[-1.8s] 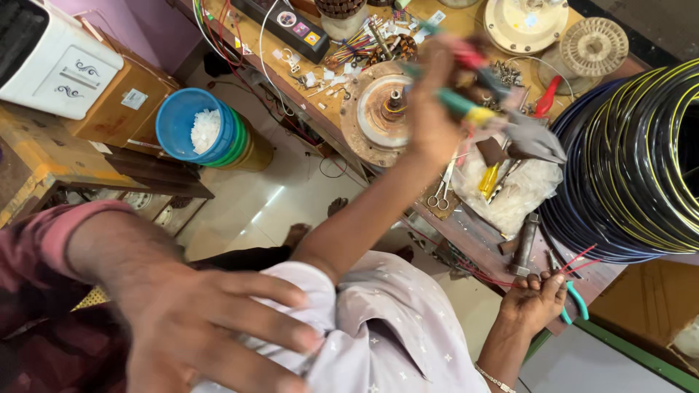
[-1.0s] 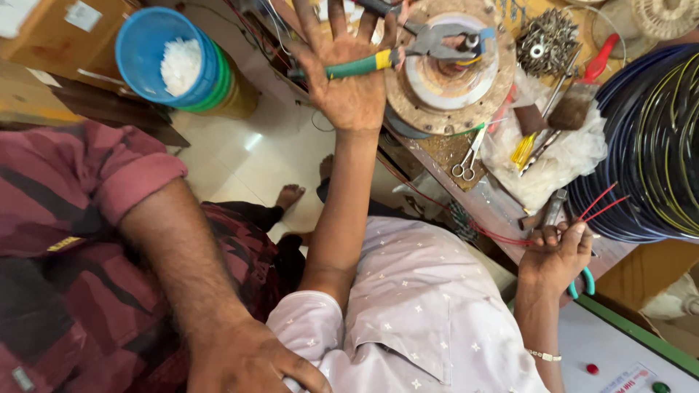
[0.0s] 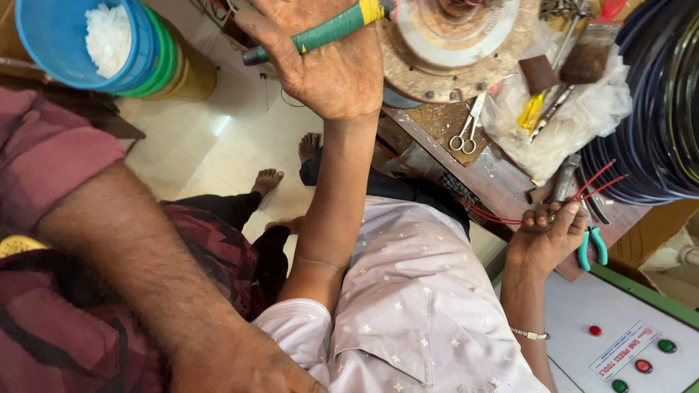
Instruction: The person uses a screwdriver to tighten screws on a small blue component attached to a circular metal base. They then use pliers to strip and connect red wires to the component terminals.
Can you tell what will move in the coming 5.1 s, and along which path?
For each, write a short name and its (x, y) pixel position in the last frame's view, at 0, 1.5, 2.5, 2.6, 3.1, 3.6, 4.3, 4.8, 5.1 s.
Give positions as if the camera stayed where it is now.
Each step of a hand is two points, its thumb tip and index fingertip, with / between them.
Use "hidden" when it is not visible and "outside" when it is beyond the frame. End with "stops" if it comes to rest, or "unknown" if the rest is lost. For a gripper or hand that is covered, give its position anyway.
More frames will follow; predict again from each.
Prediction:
large pliers with green and red handles: (355, 13) outside outside (484, 2) outside outside outside outside outside
pair of red wires: (576, 199) (547, 186) (536, 171) (536, 173) (536, 171) (533, 168) (529, 163) (523, 159) (522, 160)
left hand: (250, 34)/outside outside outside outside outside outside outside outside outside
right hand: (577, 207)/(570, 209) (556, 197)/(548, 202) (544, 185)/(555, 185) (542, 185)/(553, 186) (543, 183)/(549, 184) (543, 179)/(545, 182) (537, 175)/(542, 178) (531, 172)/(539, 169) (530, 172)/(537, 171)

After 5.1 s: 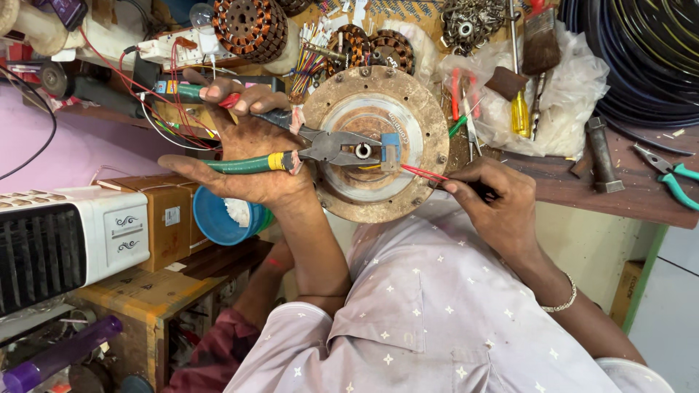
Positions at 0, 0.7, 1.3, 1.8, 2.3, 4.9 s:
large pliers with green and red handles: (289, 142) (288, 140) (286, 142) (278, 143) (275, 147) hidden
pair of red wires: (437, 178) (438, 171) (449, 167) (436, 167) (429, 172) (462, 117)
left hand: (166, 167)/(211, 109) (172, 174)/(200, 105) (168, 173)/(195, 99) (151, 181)/(183, 98) (152, 188)/(181, 113) unknown
right hand: (448, 183)/(456, 178) (451, 178)/(460, 171) (461, 170)/(474, 167) (451, 170)/(462, 167) (443, 177)/(453, 172) (467, 121)/(472, 114)

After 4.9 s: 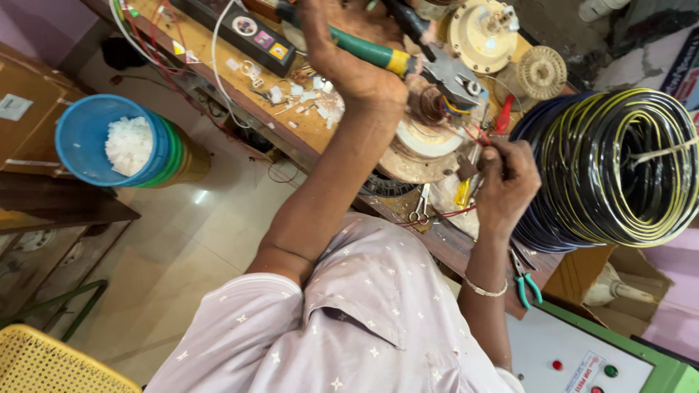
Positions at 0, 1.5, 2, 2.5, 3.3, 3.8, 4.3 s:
large pliers with green and red handles: hidden (409, 84) (366, 73) (274, 28) outside outside (206, 7)
pair of red wires: (483, 140) (461, 171) (435, 158) (513, 215) (533, 239) (534, 217) (525, 208)
right hand: (486, 144)/(489, 142) (462, 181)/(464, 177) (445, 171)/(449, 166) (514, 218)/(509, 217) (539, 221)/(532, 219) (530, 222)/(525, 223) (525, 213)/(519, 215)

